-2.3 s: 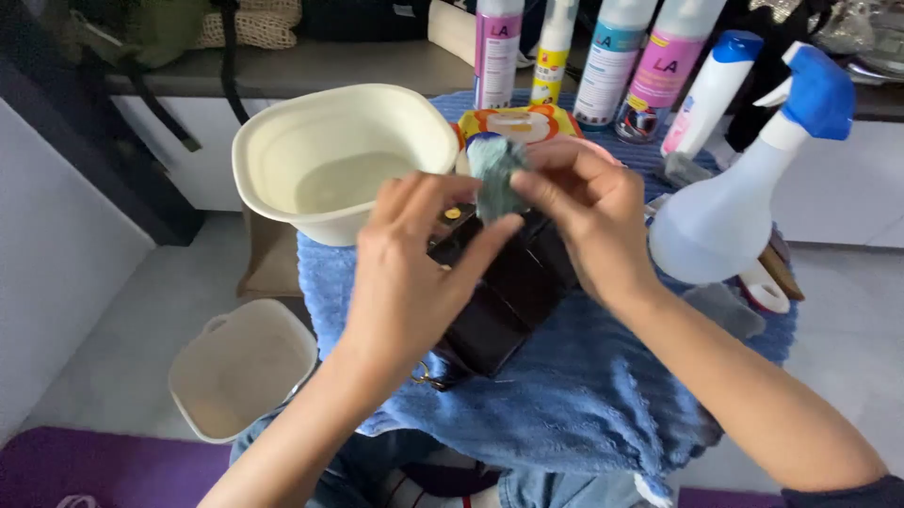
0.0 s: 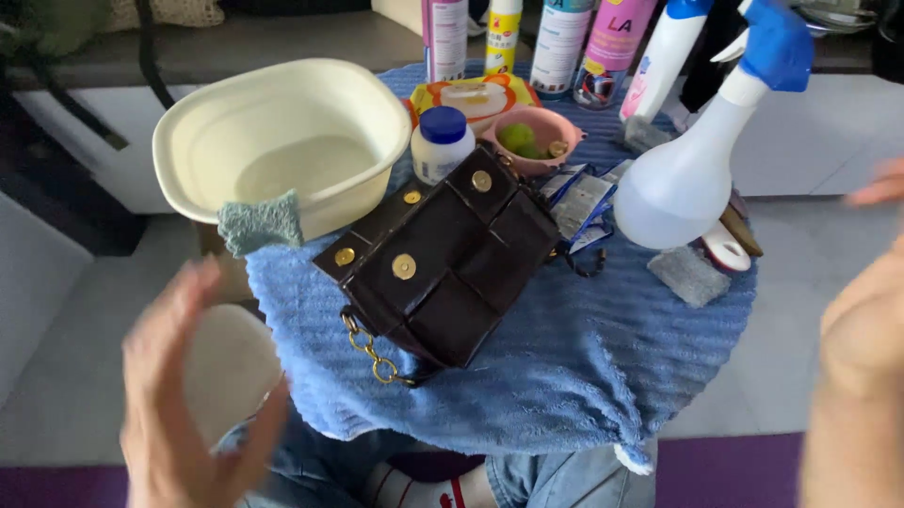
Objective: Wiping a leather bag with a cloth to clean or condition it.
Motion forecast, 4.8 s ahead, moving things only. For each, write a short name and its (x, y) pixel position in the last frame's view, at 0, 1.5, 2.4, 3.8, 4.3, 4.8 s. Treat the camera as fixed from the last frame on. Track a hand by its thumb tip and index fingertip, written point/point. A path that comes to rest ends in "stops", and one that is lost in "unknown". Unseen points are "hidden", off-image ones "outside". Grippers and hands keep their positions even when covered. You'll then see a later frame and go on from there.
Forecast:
small grey cloth: (688, 275) (431, 256) (455, 244) (391, 284) (325, 308) (424, 255)
left hand: (296, 373)/(203, 284) (392, 269)/(397, 249) (440, 283)/(418, 257) (346, 297)/(383, 266) (279, 280)/(382, 248) (329, 275)/(389, 261)
right hand: (855, 191)/(798, 218) (456, 221)/(440, 227) (463, 271)/(440, 223) (419, 296)/(395, 291) (360, 339)/(339, 311) (478, 236)/(410, 250)

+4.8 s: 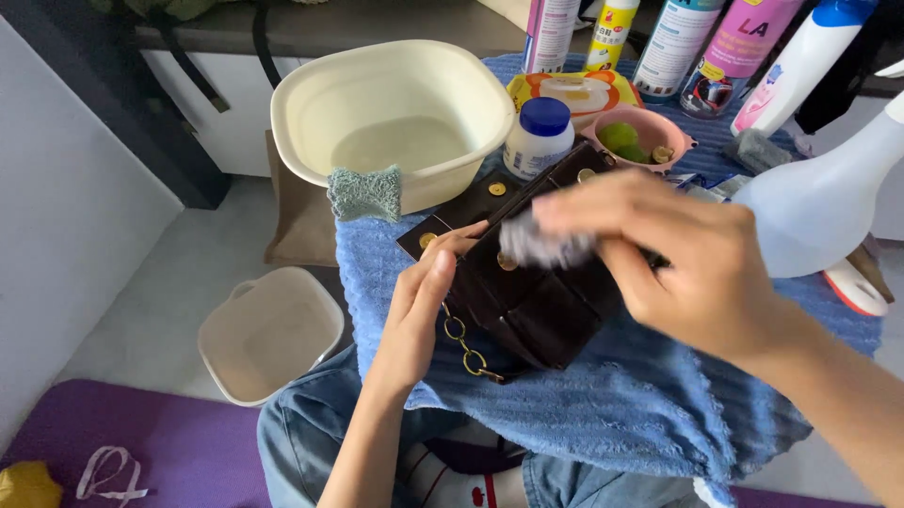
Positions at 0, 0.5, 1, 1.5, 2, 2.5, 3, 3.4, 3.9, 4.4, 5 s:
small grey cloth: (544, 243) (508, 259) (527, 295) (529, 307) (556, 337) (598, 247) (590, 287) (549, 321) (637, 174) (554, 213) (591, 264)
left hand: (443, 250)/(494, 245) (459, 260)/(495, 252) (463, 257)/(496, 255) (492, 272)/(498, 259) (493, 272)/(496, 260) (491, 272)/(496, 251) (492, 272)/(494, 256) (491, 271)/(495, 255) (539, 190)/(542, 215) (533, 284)/(565, 211) (526, 280)/(572, 207)
right hand: (610, 231)/(540, 236) (542, 287)/(503, 270) (569, 272)/(524, 291) (565, 324)/(528, 314) (591, 356)/(558, 354) (646, 244)/(601, 248) (614, 265)/(585, 281) (591, 324)/(566, 356) (685, 169)/(661, 173) (587, 228)/(563, 211) (630, 255)/(593, 276)

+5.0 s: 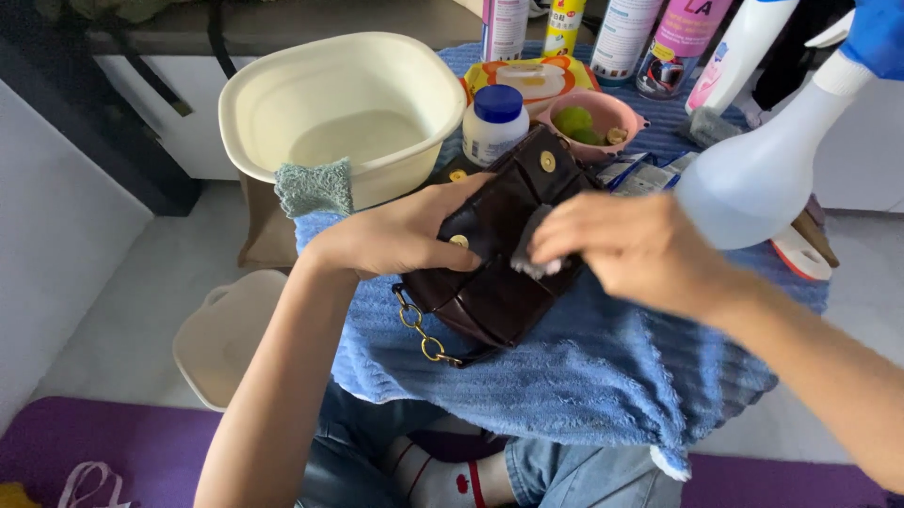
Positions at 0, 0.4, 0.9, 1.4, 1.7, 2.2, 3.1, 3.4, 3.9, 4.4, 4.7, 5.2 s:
small grey cloth: (537, 244) (493, 192) (553, 260) (557, 218) (521, 258) (583, 116) (547, 189) (522, 131) (542, 209) (581, 160) (564, 204) (607, 231)
left hand: (475, 264)/(519, 189) (476, 262)/(496, 215) (489, 255)/(521, 199) (477, 259)/(516, 207) (473, 260)/(516, 203) (479, 256)/(521, 176) (475, 255)/(515, 196) (473, 255)/(511, 183) (473, 255)/(513, 197) (472, 257)/(511, 189) stops
right hand: (574, 233)/(537, 255) (525, 208)/(494, 214) (597, 256)/(549, 286) (603, 213)/(565, 232) (552, 282)/(521, 279) (635, 118)/(583, 101) (601, 191)/(545, 206) (567, 114)/(522, 138) (570, 194)/(545, 221) (623, 147)/(583, 159) (603, 209)/(562, 218) (643, 227)/(605, 239)

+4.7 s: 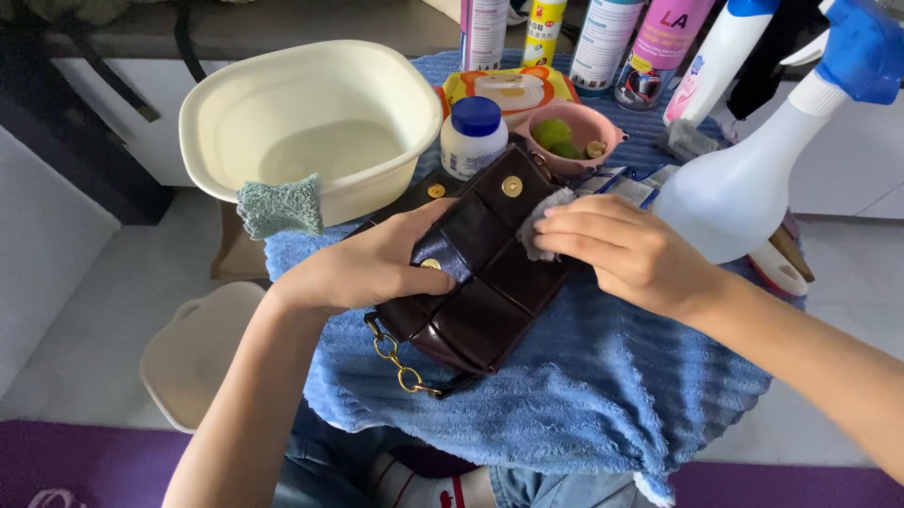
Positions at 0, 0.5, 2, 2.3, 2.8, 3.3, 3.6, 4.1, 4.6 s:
small grey cloth: (542, 226) (587, 254) (392, 269) (465, 216) (430, 262) (414, 246) (425, 241) (426, 264) (414, 244)
dark brown leather bag with gold chain: (475, 261) (475, 260) (462, 266) (457, 265) (462, 267) (448, 267) (449, 263) stops
left hand: (451, 282)/(487, 213) (450, 283)/(489, 212) (319, 244)/(386, 294) (310, 248)/(396, 291) (311, 253)/(395, 281) (301, 255)/(385, 293) (300, 253)/(394, 288) (305, 255)/(398, 288) (305, 257)/(401, 281)
right hand: (582, 230)/(541, 240) (622, 250)/(584, 262) (414, 278)/(399, 275) (490, 220)/(480, 201) (453, 260)/(409, 228) (416, 269)/(383, 262) (452, 262)/(387, 247) (430, 285)/(414, 245) (420, 268)/(391, 234)

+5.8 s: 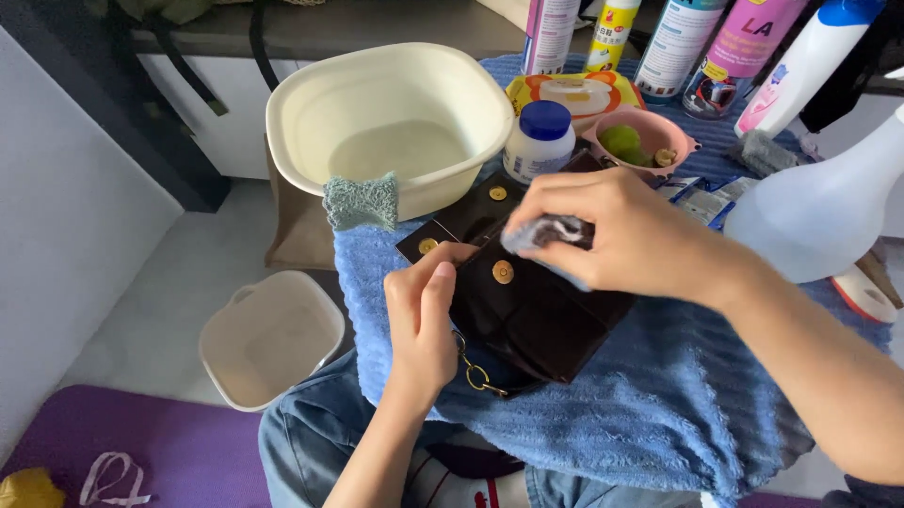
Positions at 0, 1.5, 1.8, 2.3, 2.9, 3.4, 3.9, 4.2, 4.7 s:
small grey cloth: (545, 238) (543, 275) (536, 298) (483, 279) (542, 229) (542, 252) (526, 285) (536, 260) (528, 273)
left hand: (443, 263)/(485, 270) (454, 286)/(489, 274) (452, 284)/(490, 272) (446, 276)/(484, 278) (442, 276)/(488, 275) (442, 276)/(490, 278) (441, 273)/(485, 275) stops
right hand: (524, 255)/(511, 246) (565, 250)/(529, 276) (551, 269)/(515, 290) (498, 269)/(469, 264) (513, 240)/(513, 222) (507, 271)/(512, 251) (501, 296)/(497, 268) (511, 276)/(503, 247) (514, 280)/(496, 258)

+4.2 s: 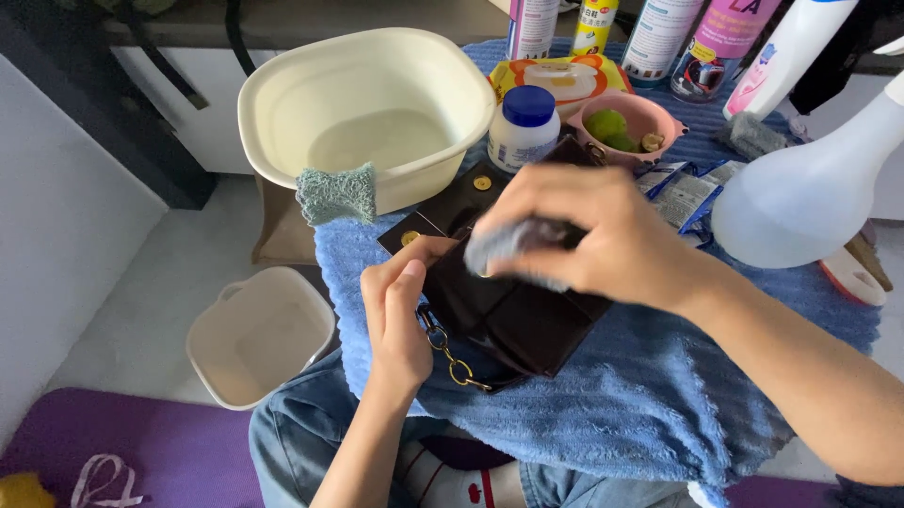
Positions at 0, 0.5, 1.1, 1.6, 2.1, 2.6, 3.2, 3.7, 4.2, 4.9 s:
small grey cloth: (514, 248) (507, 261) (516, 256) (512, 264) (511, 279) (518, 269) (515, 266) (526, 240) (505, 293) (561, 323)
right hand: (489, 266)/(480, 235) (493, 269)/(472, 247) (499, 268)/(482, 243) (500, 281)/(477, 255) (499, 299)/(476, 269) (494, 292)/(483, 258) (500, 283)/(492, 258) (538, 243)/(509, 247) (527, 264)/(499, 278) (553, 327)/(530, 330)

